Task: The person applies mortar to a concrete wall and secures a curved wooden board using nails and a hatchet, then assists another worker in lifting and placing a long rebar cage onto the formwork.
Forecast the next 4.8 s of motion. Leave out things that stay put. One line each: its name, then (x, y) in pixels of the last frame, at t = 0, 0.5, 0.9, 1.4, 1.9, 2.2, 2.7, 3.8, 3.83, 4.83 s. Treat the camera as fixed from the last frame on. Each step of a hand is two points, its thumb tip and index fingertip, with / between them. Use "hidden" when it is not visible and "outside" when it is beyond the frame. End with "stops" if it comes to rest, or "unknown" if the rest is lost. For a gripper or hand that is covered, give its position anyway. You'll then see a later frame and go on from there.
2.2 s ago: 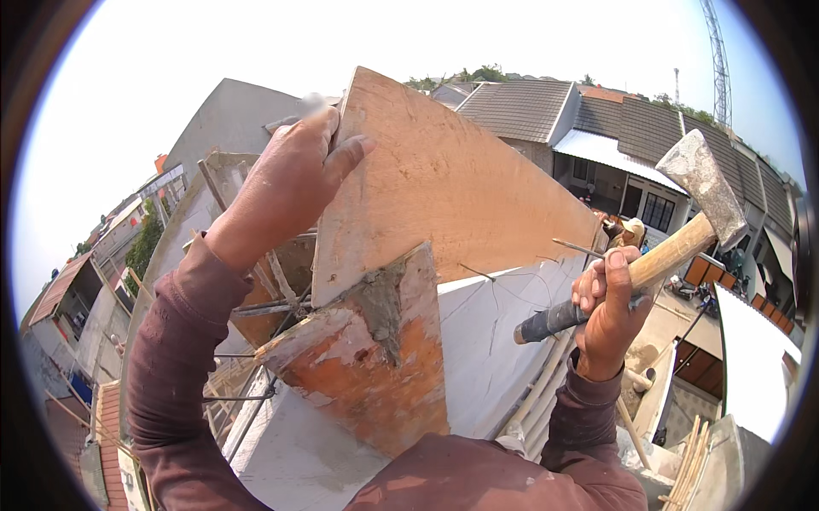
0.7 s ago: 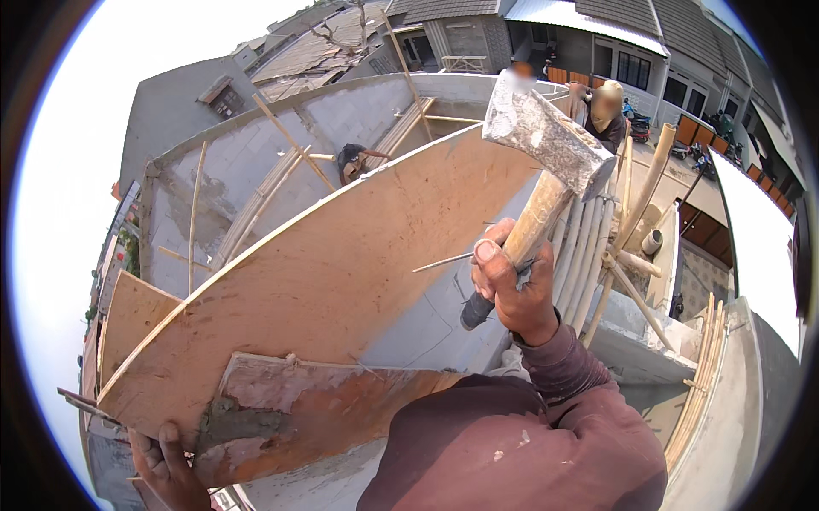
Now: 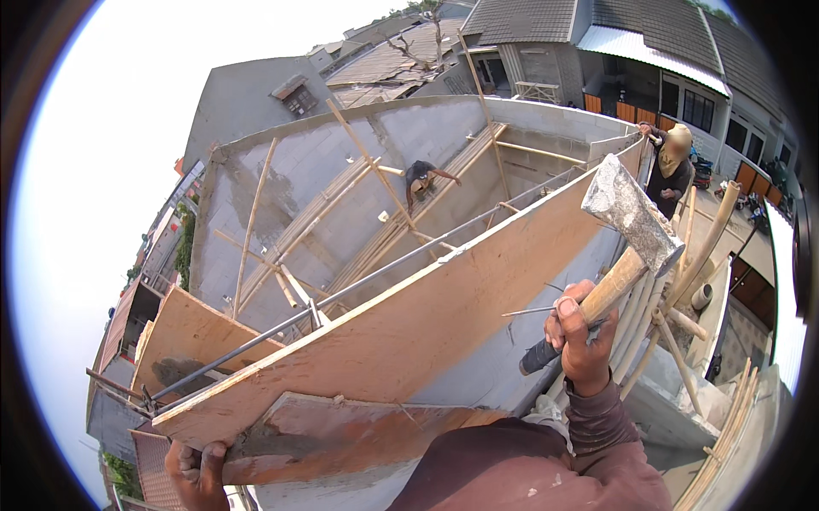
hatchet with wooden handle: (619, 275) (670, 224) (666, 211) (612, 339) (601, 341) (614, 342) (632, 342) (498, 341) (502, 340) (412, 386)
long plywood board: (429, 319) (470, 308) (472, 271) (487, 220) (490, 210) (487, 208) (445, 286) (423, 290) (416, 290) (448, 270)
long steel nail: (527, 312) (619, 245) (634, 237) (592, 356) (584, 359) (597, 355) (570, 371) (457, 378) (459, 379) hidden
left hand: (216, 445)/(215, 437) (174, 435)/(178, 427) (159, 433)/(154, 426) (168, 345)/(155, 335) (164, 321)/(153, 312) (156, 332)/(144, 326) (131, 405)/(123, 392) (393, 393)/(393, 374) (395, 392)/(397, 374) (393, 400)/(381, 395)
right hand: (564, 304)/(563, 307) (644, 245)/(645, 252) (652, 233)/(653, 250) (604, 355)/(603, 365) (594, 359)/(595, 363) (605, 356)/(605, 360) (599, 361)/(592, 365) (473, 367)/(472, 358) (476, 366)/(474, 358) (436, 430)/(449, 386)

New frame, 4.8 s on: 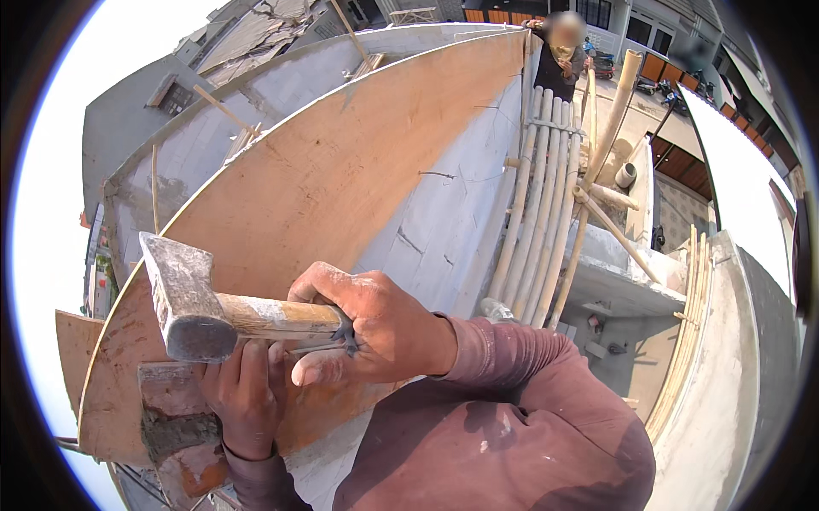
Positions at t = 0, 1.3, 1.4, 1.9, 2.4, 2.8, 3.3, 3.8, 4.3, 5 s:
hatchet with wooden handle: (262, 319) (353, 348) (348, 336) (348, 326) (347, 328) (351, 333) (405, 383) (373, 364) (366, 354) (466, 401)
long steel nail: hidden (279, 319) (279, 318) (271, 405) hidden hidden hidden hidden hidden (276, 383)
left hand: (274, 345)/(263, 344) (270, 335)/(262, 323) (269, 335)/(262, 319) (273, 404)/(273, 397) (293, 366)/(283, 346) (296, 365)/(288, 347) (293, 363)/(286, 347) (294, 364)/(289, 345) (294, 362)/(287, 345) (269, 371)/(247, 340)
right hand: (304, 364)/(312, 309) (313, 365)/(308, 351) (307, 358)/(309, 349) (305, 352)/(314, 346) (303, 357)/(310, 349) (320, 361)/(322, 342) (377, 384)/(370, 361) (380, 385)/(374, 365) (366, 370)/(366, 354) (409, 403)/(408, 376)

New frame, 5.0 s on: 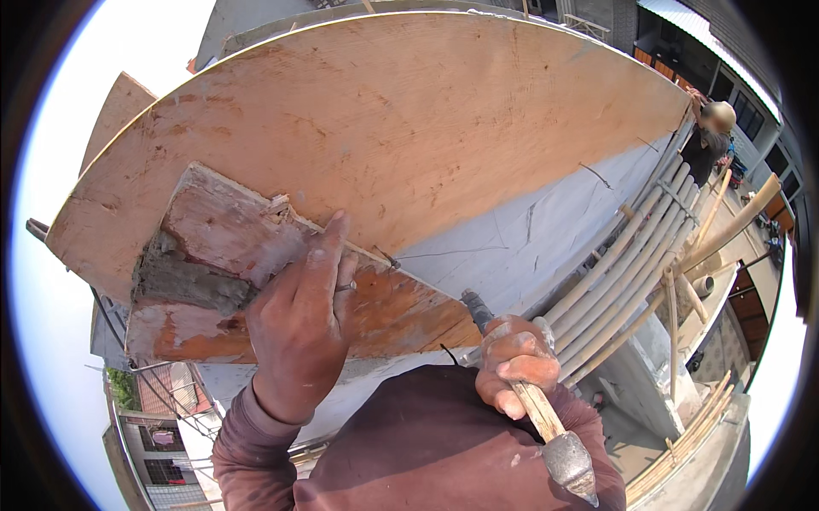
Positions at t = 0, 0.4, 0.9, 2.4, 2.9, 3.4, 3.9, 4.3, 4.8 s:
hatchet with wooden handle: (537, 409) (449, 308) (446, 315) (596, 254) (641, 278) (644, 258) (606, 257) (583, 258) (580, 239)
long steel nail: (344, 287) (351, 288) (343, 295) (560, 195) (561, 190) (567, 197) (574, 205) stops
left hand: (342, 271)/(341, 221) (340, 277)/(342, 212) (340, 277)/(335, 226) (572, 184)/(580, 192) (571, 174)/(583, 186) (571, 172)/(578, 187) (566, 179)/(546, 193) stops
right hand: (479, 383)/(491, 353) (432, 326)/(447, 304) (426, 325)/(439, 298) (591, 262)/(588, 248) (629, 269)/(609, 245) (641, 261)/(614, 245) (604, 261)/(588, 253) (570, 243)/(563, 229) (574, 244)/(564, 236)

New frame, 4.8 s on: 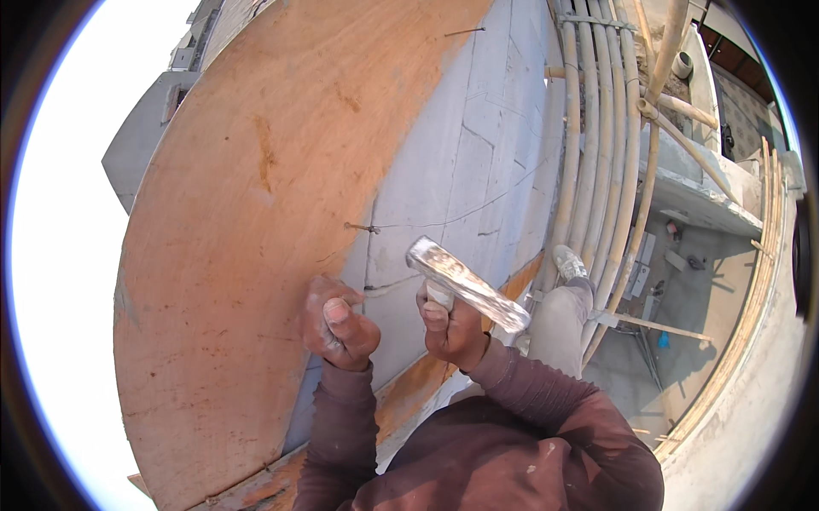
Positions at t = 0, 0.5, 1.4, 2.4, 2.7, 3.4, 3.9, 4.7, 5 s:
hatchet with wooden handle: (443, 287) (448, 263) (493, 283) (460, 269) (416, 254) (426, 258) (505, 235) (631, 216) (607, 208)
left hand: (331, 301)/(349, 299) (332, 297)/(347, 295) (337, 297)/(350, 290) (341, 292)/(355, 284) (343, 295)/(358, 288) (348, 289)/(362, 280) (399, 272)/(415, 282) (382, 7)/(340, 5) (372, 11)/(337, 13)
right hand: (425, 321)/(426, 294) (435, 293)/(433, 263) (463, 317)/(444, 288) (428, 298)/(428, 283) (423, 283)/(430, 270) (411, 286)/(418, 272) (496, 261)/(506, 246) (610, 228)/(612, 226) (599, 239)/(600, 233)

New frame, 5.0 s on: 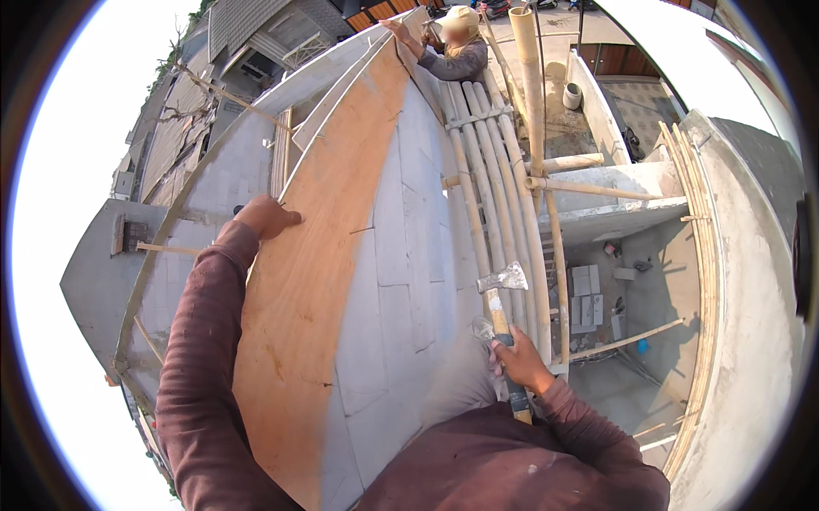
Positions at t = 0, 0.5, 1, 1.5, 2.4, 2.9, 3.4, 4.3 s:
hatchet with wooden handle: (498, 314) (467, 276) (413, 290) (417, 275) (388, 265) (420, 266) (409, 260) (413, 286)
left hand: (299, 220)/(273, 216) (270, 236)/(268, 236) (281, 230)/(264, 245) (343, 260)/(329, 237) (348, 244)/(333, 244) (349, 246)/(331, 244) (340, 218)/(325, 201) (299, 189)/(283, 192)
right hand: (495, 340)/(499, 332) (461, 300)/(469, 285) (400, 294)/(402, 282) (410, 285)/(414, 276) (395, 281)/(398, 274) (401, 278)/(404, 266) (407, 278)/(412, 267) (388, 294)/(390, 284)

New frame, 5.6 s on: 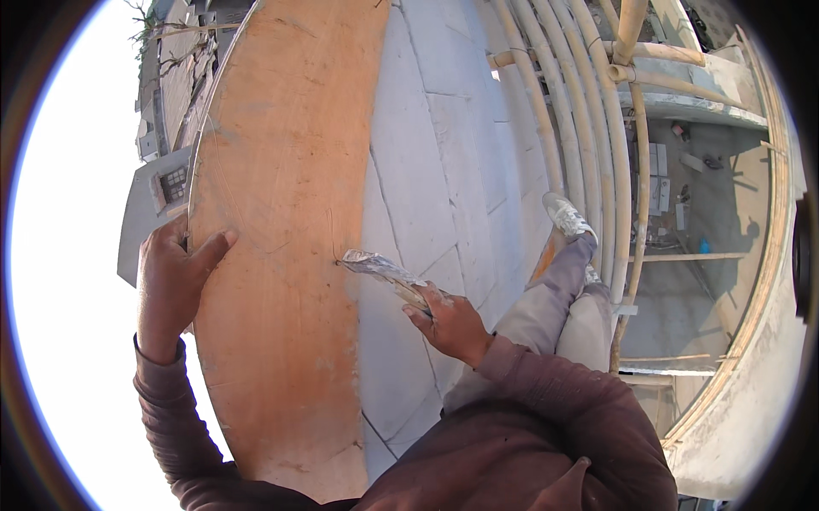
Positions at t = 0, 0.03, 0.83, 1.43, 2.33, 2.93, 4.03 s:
hatchet with wooden handle: (399, 284) (411, 283) (661, 229) (649, 175) (617, 5) outside (414, 40)
left hand: (226, 230)/(216, 233) (226, 228)/(216, 232) (245, 211)/(234, 229) (249, 214)/(241, 224) (236, 105)/(226, 134) (225, 61)/(220, 85) (296, 35)/(297, 36)
right hand: (409, 312)/(417, 289) (414, 311)/(422, 287) (648, 259)/(664, 253) (637, 210)/(656, 202) (628, 35)/(646, 40) (615, 23)/(627, 26) (405, 55)/(422, 54)

